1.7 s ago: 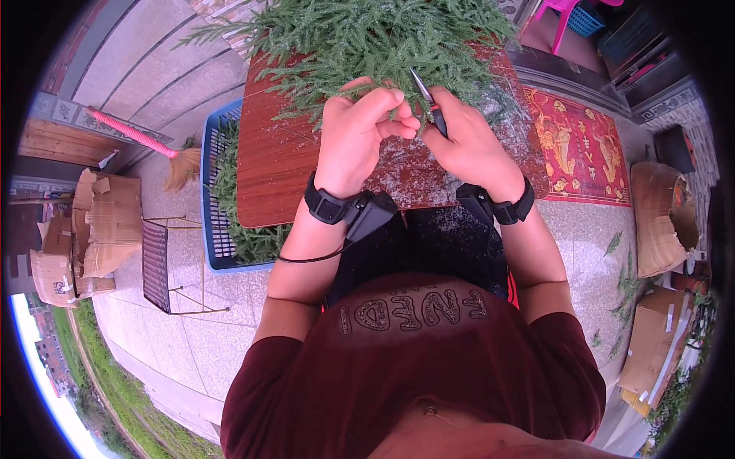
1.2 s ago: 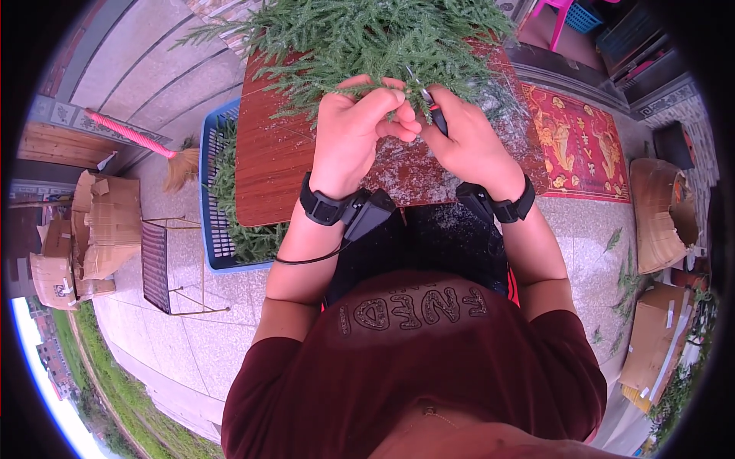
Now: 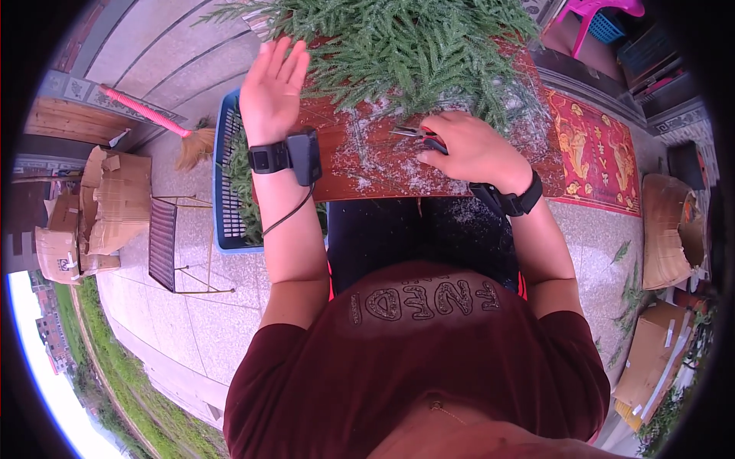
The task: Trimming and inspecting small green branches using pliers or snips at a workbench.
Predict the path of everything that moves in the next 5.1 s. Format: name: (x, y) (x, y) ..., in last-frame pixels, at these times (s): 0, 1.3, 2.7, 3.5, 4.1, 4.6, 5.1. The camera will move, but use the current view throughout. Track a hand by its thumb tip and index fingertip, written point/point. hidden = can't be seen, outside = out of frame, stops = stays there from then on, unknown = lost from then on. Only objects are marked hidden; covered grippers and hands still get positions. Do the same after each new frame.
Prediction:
red and black pliers: (425, 138) hidden (467, 148) stops
green sprig with wire stem: hidden (393, 99) (450, 114) (440, 130) (430, 125) (449, 120) (459, 104)
left hand: (264, 49)/(278, 41) (389, 51)/(406, 59) (446, 88)/(439, 83) (430, 72)/(433, 73) (422, 72)/(426, 70) (442, 88)/(451, 88) (452, 91)/(446, 85)
right hand: (429, 155)/(434, 134) (418, 173)/(405, 167) (479, 74)/(469, 67) (469, 85)/(455, 94) (452, 94)/(443, 97) (462, 97)/(451, 88) (472, 92)/(473, 82)

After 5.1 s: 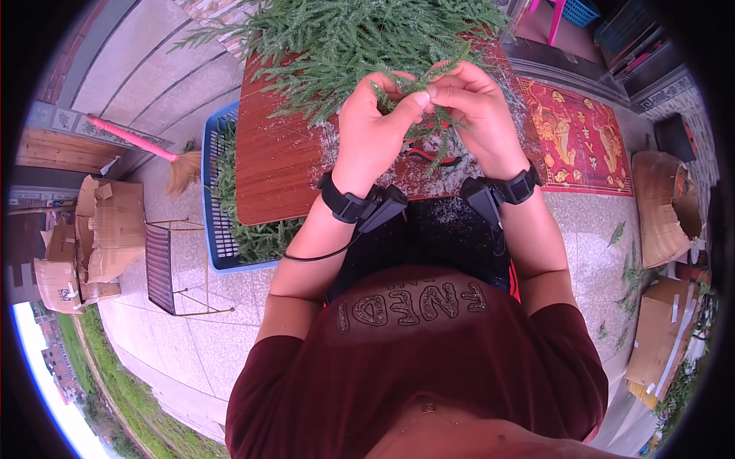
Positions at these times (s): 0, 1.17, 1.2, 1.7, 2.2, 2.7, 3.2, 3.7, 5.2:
green sprig with wire stem: (423, 106) (404, 118) (403, 118) (414, 117) (425, 111) (422, 119) (425, 120) (412, 134) (415, 117)
left hand: (415, 94)/(408, 88) (401, 86)/(405, 98) (400, 86)/(405, 98) (407, 91)/(405, 88) (411, 90)/(408, 86) (404, 88)/(412, 91) (413, 98)/(415, 103) (410, 100)/(408, 106) (403, 87)/(409, 85)
right hand: (434, 91)/(434, 81) (430, 97)/(422, 82) (428, 99)/(421, 82) (418, 105)/(422, 97) (426, 87)/(416, 87) (430, 94)/(429, 87) (449, 95)/(427, 97) (418, 123)/(426, 122) (427, 96)/(429, 84)

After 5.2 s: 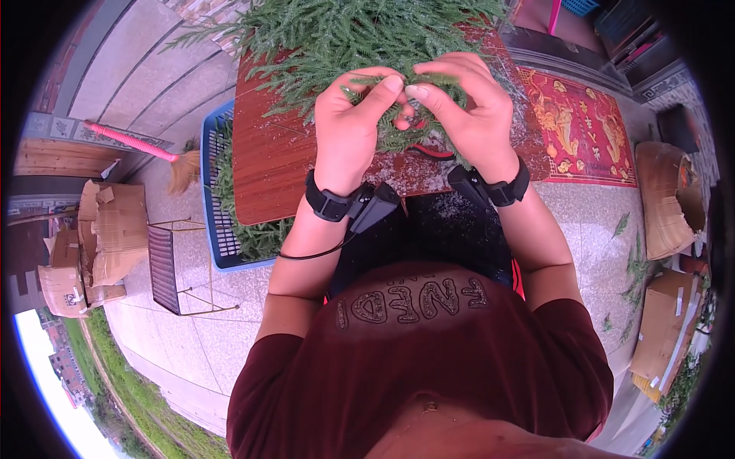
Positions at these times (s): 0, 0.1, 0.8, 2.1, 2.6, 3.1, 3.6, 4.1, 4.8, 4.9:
green sprig with wire stem: (409, 110) (415, 110) (439, 122) (425, 106) (426, 115) (438, 121) (452, 100) (444, 93) (432, 94) (427, 74)
left hand: (395, 80)/(402, 78) (392, 80)/(398, 76) (414, 107)/(421, 102) (416, 97)/(413, 83) (403, 83)/(414, 80) (407, 92)/(426, 95) (407, 90)/(428, 92) (420, 109)/(410, 104) (400, 81)/(394, 68) (393, 82)/(386, 64)
right hand: (420, 88)/(422, 76) (422, 88)/(421, 75) (452, 105)/(413, 112) (435, 78)/(425, 76) (429, 71)/(433, 71) (426, 84)/(418, 84) (449, 69)/(431, 58) (452, 60)/(440, 48) (451, 58)/(441, 45) (455, 56)/(446, 43)

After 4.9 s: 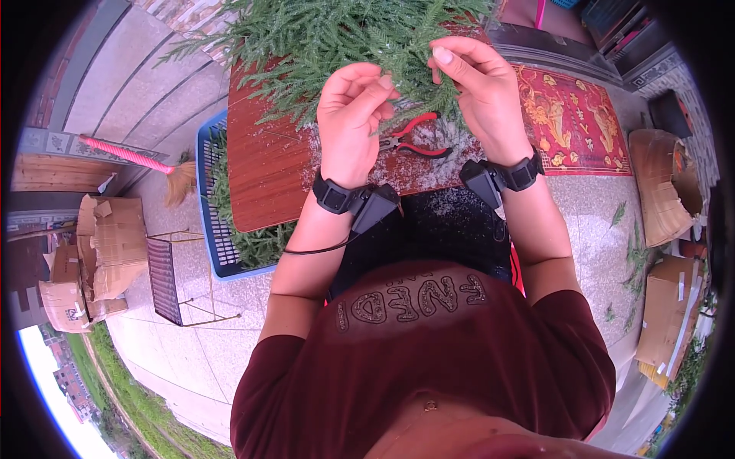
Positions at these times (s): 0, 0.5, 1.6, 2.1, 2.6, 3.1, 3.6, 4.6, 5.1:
green sprig with wire stem: (416, 76) (431, 105) (419, 114) (421, 111) (430, 112) (420, 109) (422, 93) (421, 96) (424, 116)
left hand: (383, 86)/(376, 68) (379, 80)/(404, 83) (388, 98)/(398, 99) (388, 97)/(401, 98) (392, 102)/(408, 95) (386, 99)/(402, 94) (366, 89)/(384, 80) (384, 97)/(395, 91) (388, 96)/(413, 113)
right hand: (442, 56)/(433, 45) (431, 72)/(420, 60) (440, 93)/(431, 80) (432, 96)/(429, 85) (442, 96)/(436, 82) (447, 89)/(443, 77) (480, 44)/(455, 45) (455, 78)/(444, 70) (439, 88)/(428, 81)

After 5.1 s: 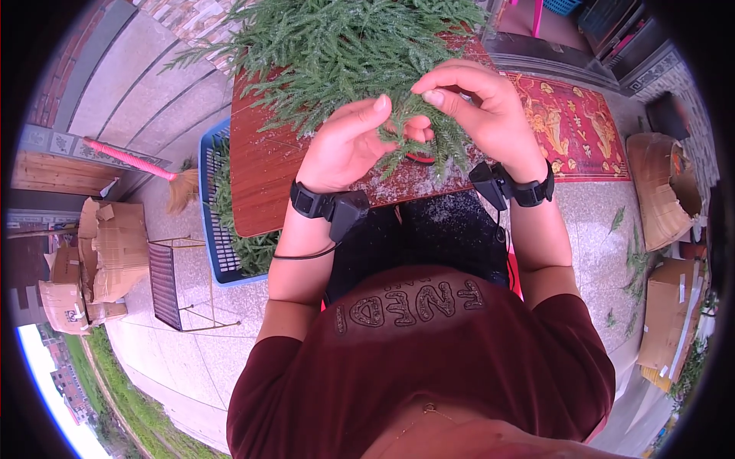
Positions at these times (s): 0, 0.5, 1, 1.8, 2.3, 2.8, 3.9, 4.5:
red and black pliers: (418, 155) (418, 155) (418, 155) (418, 155) (418, 155) (418, 155) (455, 51) (409, 88)
green sprig with wire stem: (418, 122) (413, 105) (419, 97) (419, 116) (395, 110) (396, 98) (322, 76) (365, 80)
left hand: (383, 102)/(407, 119) (381, 101)/(388, 111) (395, 105)/(398, 100) (387, 98)/(392, 112) (383, 108)/(384, 103) (356, 83)/(379, 92) (275, 75)/(293, 67) (325, 74)/(345, 72)
right hand: (433, 95)/(421, 88) (435, 103)/(421, 88) (438, 90)/(424, 77) (429, 112)/(415, 89) (411, 116)/(406, 105) (425, 73)/(419, 80) (468, 69)/(441, 52) (406, 106)/(404, 86)

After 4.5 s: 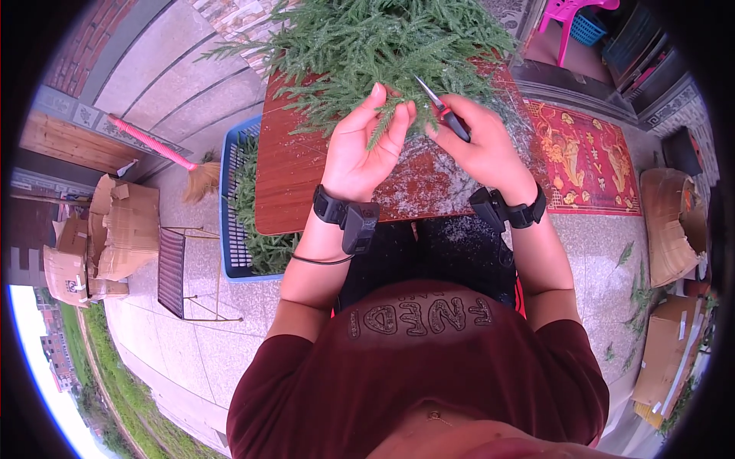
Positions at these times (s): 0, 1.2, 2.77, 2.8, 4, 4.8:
red and black pliers: (444, 111) (445, 113) (476, 91) (473, 91) (425, 162) (425, 162)
green sprig with wire stem: (402, 99) (427, 120) (383, 92) (339, 88) hidden hidden
left hand: (365, 88)/(383, 88) (419, 113)/(419, 112) (349, 86)/(356, 86) (317, 82)/(323, 82) (419, 123)/(419, 121) (443, 119)/(432, 106)
right hand: (437, 128)/(437, 109) (429, 135)/(436, 124) (450, 109)/(453, 95) (451, 107)/(452, 96) (476, 117)/(486, 108) (477, 106)/(478, 89)

